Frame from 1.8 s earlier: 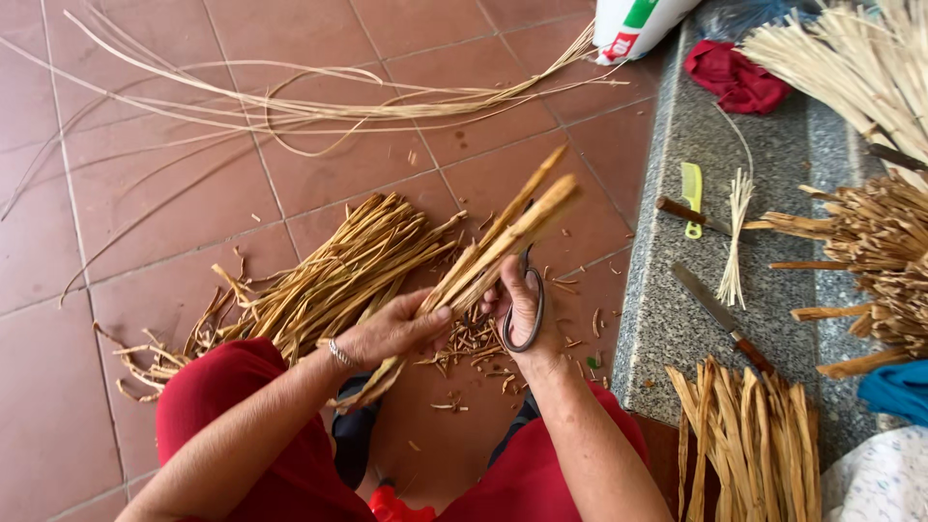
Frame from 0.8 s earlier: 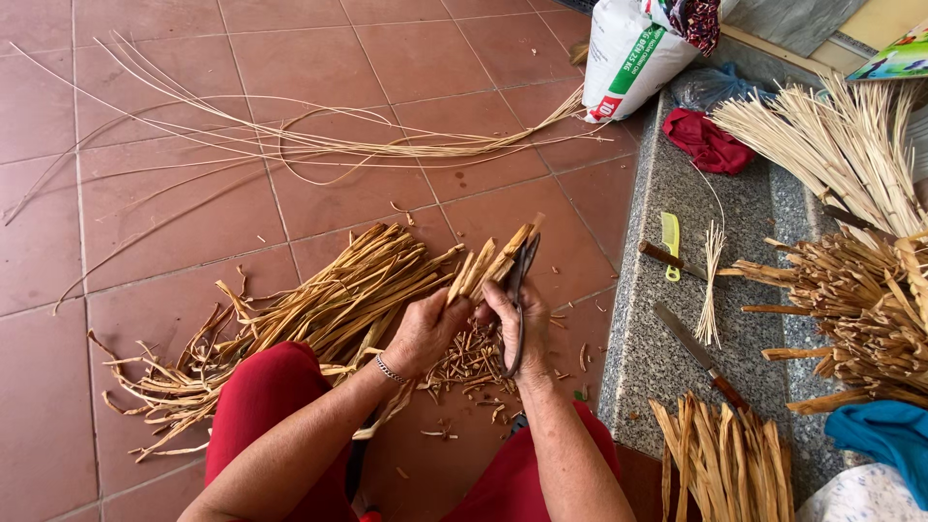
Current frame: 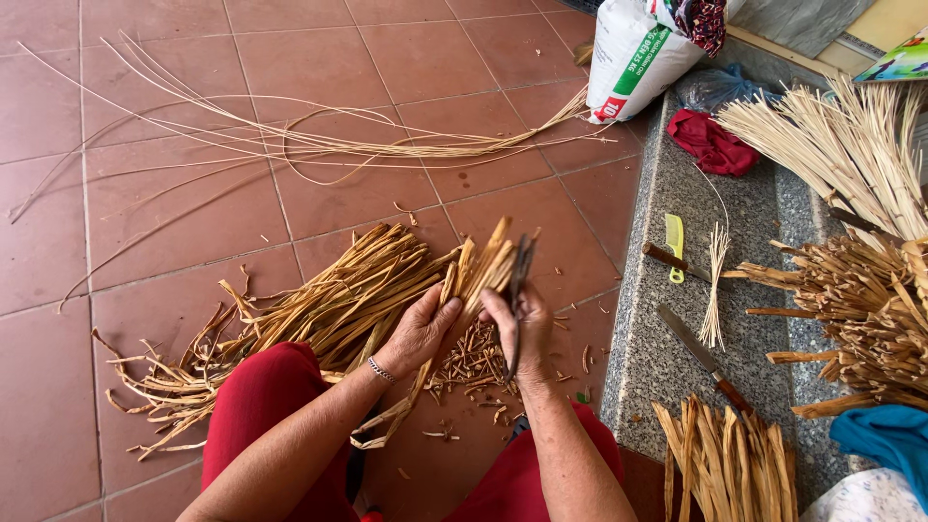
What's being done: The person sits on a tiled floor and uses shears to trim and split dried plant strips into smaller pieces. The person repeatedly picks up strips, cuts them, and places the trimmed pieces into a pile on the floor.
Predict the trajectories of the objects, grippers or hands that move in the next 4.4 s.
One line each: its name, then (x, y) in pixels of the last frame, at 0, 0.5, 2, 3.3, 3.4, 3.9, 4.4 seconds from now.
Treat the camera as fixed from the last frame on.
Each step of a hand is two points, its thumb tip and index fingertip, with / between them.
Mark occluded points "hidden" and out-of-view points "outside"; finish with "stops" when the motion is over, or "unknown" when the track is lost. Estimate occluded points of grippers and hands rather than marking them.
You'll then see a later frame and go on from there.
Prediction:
black metal shears: (516, 297) (519, 294) (506, 316) (522, 307) (536, 302) (491, 326) (487, 322)
bundle of dried tan strips: (448, 312) (452, 320) (427, 317) (414, 314) (412, 309) (418, 315) (421, 316)
left hand: (458, 305)/(467, 294) (460, 310)/(471, 305) (447, 298)/(450, 305) (439, 301)/(440, 298) (436, 298)/(438, 285) (438, 294)/(443, 293) (442, 298)/(445, 299)
right hand: (489, 294)/(492, 287) (487, 295)/(493, 287) (505, 295)/(481, 288) (536, 289)/(499, 307) (551, 289)/(508, 302) (483, 304)/(473, 301) (479, 304)/(476, 328)

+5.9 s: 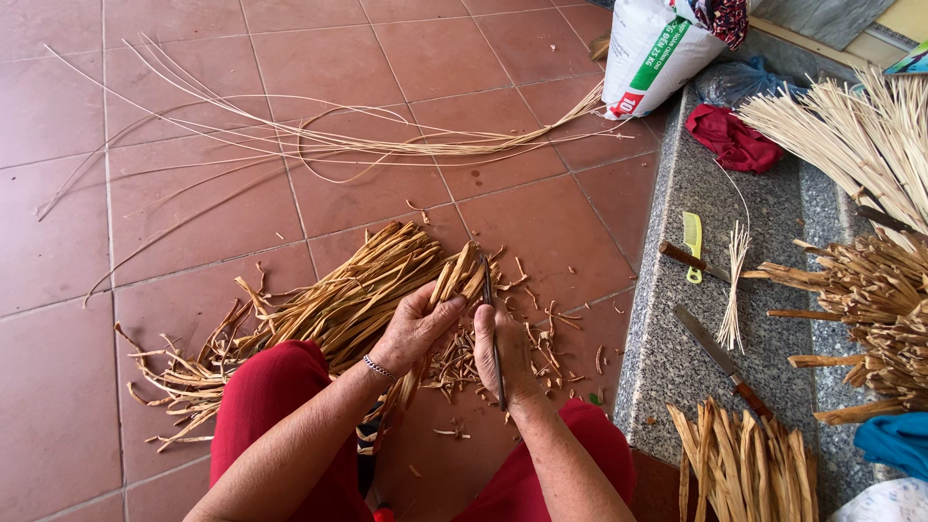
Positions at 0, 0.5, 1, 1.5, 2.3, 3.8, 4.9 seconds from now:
black metal shears: (492, 326) (493, 332) (492, 329) (524, 309) (497, 329) (487, 332) (480, 338)
left hand: (459, 301)/(465, 300) (451, 294)/(456, 298) (454, 298)/(460, 302) (460, 307)/(467, 301) (461, 306)/(453, 295) (461, 296)/(460, 299) (456, 288)/(444, 305)
right hand: (484, 305)/(478, 306) (488, 306)/(480, 330) (487, 308)/(482, 337) (536, 297)/(501, 313) (483, 303)/(490, 310) (484, 305)/(468, 320) (475, 320)/(466, 332)

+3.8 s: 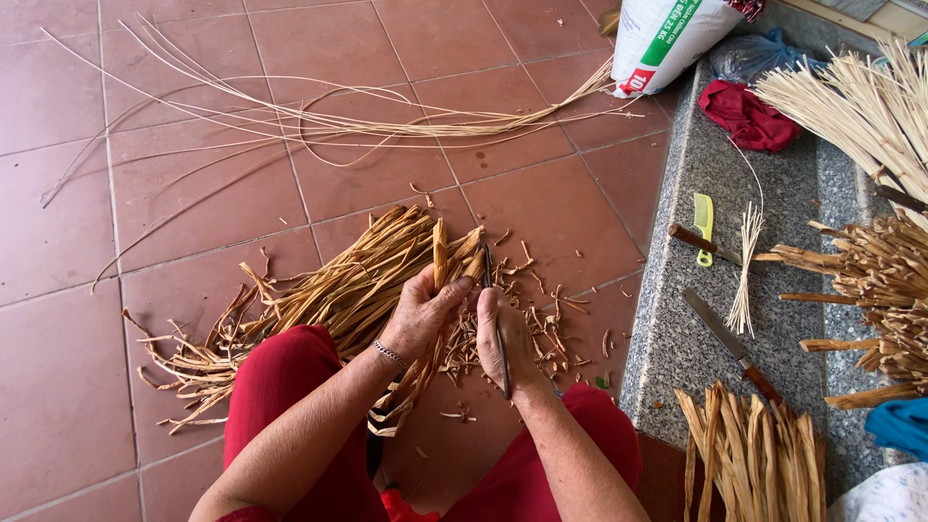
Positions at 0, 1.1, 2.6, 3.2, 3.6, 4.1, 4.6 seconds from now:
black metal shears: (493, 316) (486, 322) (545, 296) (498, 318) (498, 317) (547, 291) (553, 301)
bundle of dried tan strips: (435, 307) (437, 311) (448, 322) (429, 311) (433, 312) (443, 327) (431, 320)
left hand: (466, 280)/(466, 283) (462, 272)/(449, 290) (483, 305)/(483, 307) (463, 279)/(468, 275) (465, 284)/(473, 281) (480, 313)/(486, 310) (476, 313)/(474, 296)
right hand: (490, 289)/(474, 305) (481, 304)/(472, 316) (513, 285)/(512, 283) (482, 298)/(478, 297) (491, 298)/(485, 323) (568, 267)/(522, 289) (535, 285)/(549, 255)

